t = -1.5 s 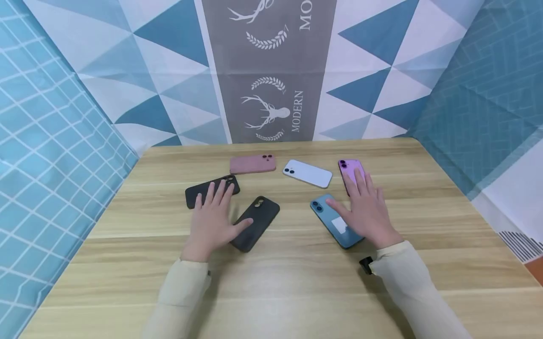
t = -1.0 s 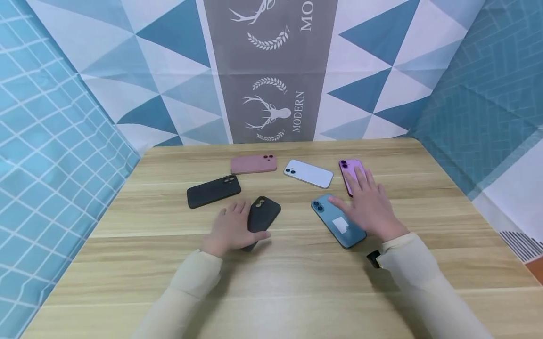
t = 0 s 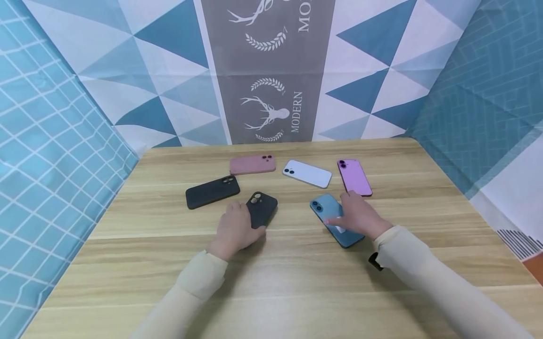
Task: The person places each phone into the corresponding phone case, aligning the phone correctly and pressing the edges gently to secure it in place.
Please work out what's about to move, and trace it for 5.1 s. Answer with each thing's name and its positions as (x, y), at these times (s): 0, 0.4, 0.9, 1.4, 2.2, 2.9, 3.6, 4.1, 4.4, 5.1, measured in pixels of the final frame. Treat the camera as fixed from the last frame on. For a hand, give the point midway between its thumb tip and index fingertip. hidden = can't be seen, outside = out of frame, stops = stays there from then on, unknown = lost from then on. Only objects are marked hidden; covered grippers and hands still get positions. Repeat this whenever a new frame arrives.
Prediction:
black phone case: (255, 218) (255, 219) (257, 218) (257, 215) (273, 191) (287, 195) (293, 199) (294, 200) (291, 197) (292, 190)
teal phone: (336, 220) (335, 221) (336, 220) (334, 219) (313, 194) (300, 203) (296, 201) (295, 200) (292, 197) (292, 190)
left hand: (248, 222) (248, 221) (250, 220) (250, 218) (264, 198) (280, 201) (287, 206) (286, 199) (277, 196) (272, 209)
right hand: (330, 212) (331, 223) (332, 226) (329, 220) (315, 189) (304, 186) (302, 183) (297, 193) (292, 187) (295, 180)

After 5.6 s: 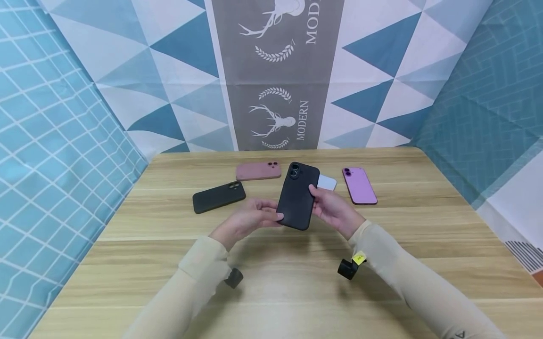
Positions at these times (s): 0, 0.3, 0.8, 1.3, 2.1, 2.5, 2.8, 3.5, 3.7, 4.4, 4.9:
black phone case: (298, 196) (299, 197) (300, 197) (304, 203) (294, 216) (294, 218) (295, 218) (299, 201) (299, 200) (324, 209) (349, 228)
teal phone: (298, 196) (299, 197) (300, 197) (304, 203) (294, 216) (294, 218) (295, 218) (299, 201) (299, 200) (324, 209) (349, 228)
left hand: (278, 214) (282, 218) (280, 216) (284, 224) (280, 186) (280, 188) (280, 189) (276, 179) (277, 179) (273, 188) (238, 186)
right hand: (301, 186) (304, 188) (302, 186) (311, 179) (295, 189) (295, 191) (295, 192) (293, 199) (294, 200) (318, 210) (343, 230)

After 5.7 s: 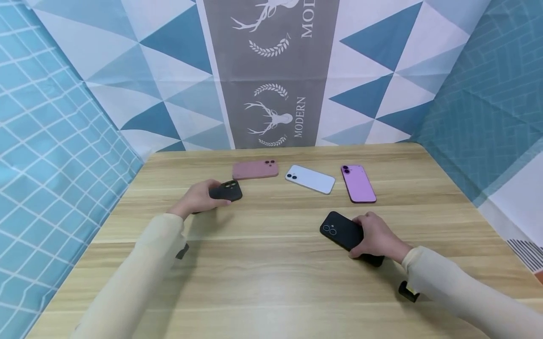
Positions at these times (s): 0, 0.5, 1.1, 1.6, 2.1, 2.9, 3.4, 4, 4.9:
black phone case: (216, 196) (216, 197) (216, 197) (215, 198) (212, 197) (213, 196) (214, 198) (222, 197) (260, 187)
white phone: (311, 180) (311, 180) (311, 180) (307, 181) (305, 181) (305, 180) (306, 181) (300, 177) (290, 176)
left hand: (218, 193) (212, 193) (213, 195) (213, 195) (212, 196) (209, 197) (210, 194) (218, 192) (255, 183)
right hand: (348, 242) (347, 239) (325, 187) (310, 181) (310, 185) (309, 184) (306, 178) (300, 174) (292, 173)

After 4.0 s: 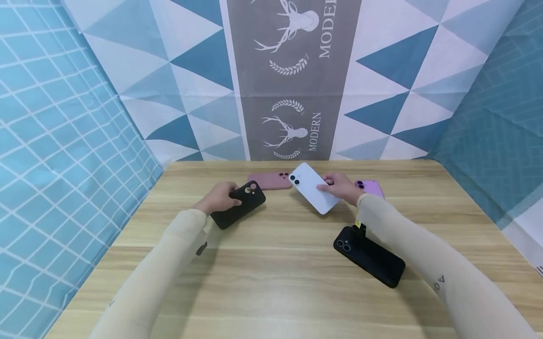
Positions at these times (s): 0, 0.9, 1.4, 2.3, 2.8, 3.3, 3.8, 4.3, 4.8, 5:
black phone case: (238, 205) (276, 197) (282, 195) (288, 193) (289, 193) (288, 194) (289, 196) (292, 196) stops
white phone: (315, 188) (305, 187) (301, 191) (304, 193) (305, 193) (305, 194) (305, 195) (297, 197) (293, 198) (293, 200)
left hand: (234, 200) (270, 193) (277, 191) (279, 188) (279, 188) (277, 188) (280, 191) (282, 192) stops
right hand: (315, 186) (307, 184) (297, 187) (298, 187) (298, 187) (296, 189) (295, 191) stops

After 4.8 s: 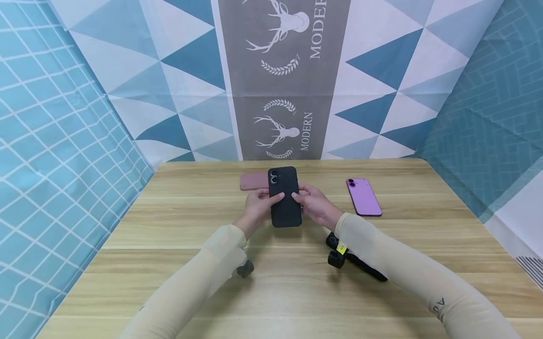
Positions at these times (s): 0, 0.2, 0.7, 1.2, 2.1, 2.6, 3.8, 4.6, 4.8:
black phone case: (285, 197) (285, 198) (289, 199) (289, 199) (282, 191) (283, 191) (293, 196) (297, 186) (297, 187)
white phone: (287, 197) (286, 198) (289, 199) (289, 199) (282, 191) (283, 191) (293, 196) (297, 186) (297, 187)
left hand: (274, 194) (273, 194) (275, 196) (275, 196) (268, 189) (269, 189) (278, 194) (284, 210) (284, 212)
right hand: (287, 192) (287, 193) (291, 192) (292, 192) (293, 200) (295, 199) (295, 191) (300, 184) (300, 184)

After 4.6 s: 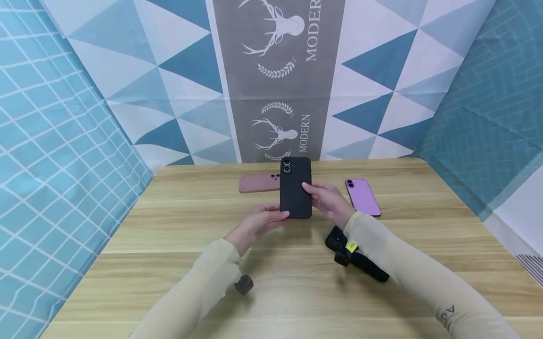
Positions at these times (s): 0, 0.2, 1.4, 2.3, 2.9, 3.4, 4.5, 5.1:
black phone case: (295, 187) (295, 189) (290, 203) (290, 208) stops
white phone: (295, 187) (295, 189) (290, 203) (290, 208) stops
left hand: (283, 212) (282, 214) (275, 197) (277, 201) (277, 204) (278, 208) (277, 202) (274, 188)
right hand: (298, 185) (297, 186) (291, 200) (294, 190) (293, 191) (293, 184) (289, 199) (289, 206)

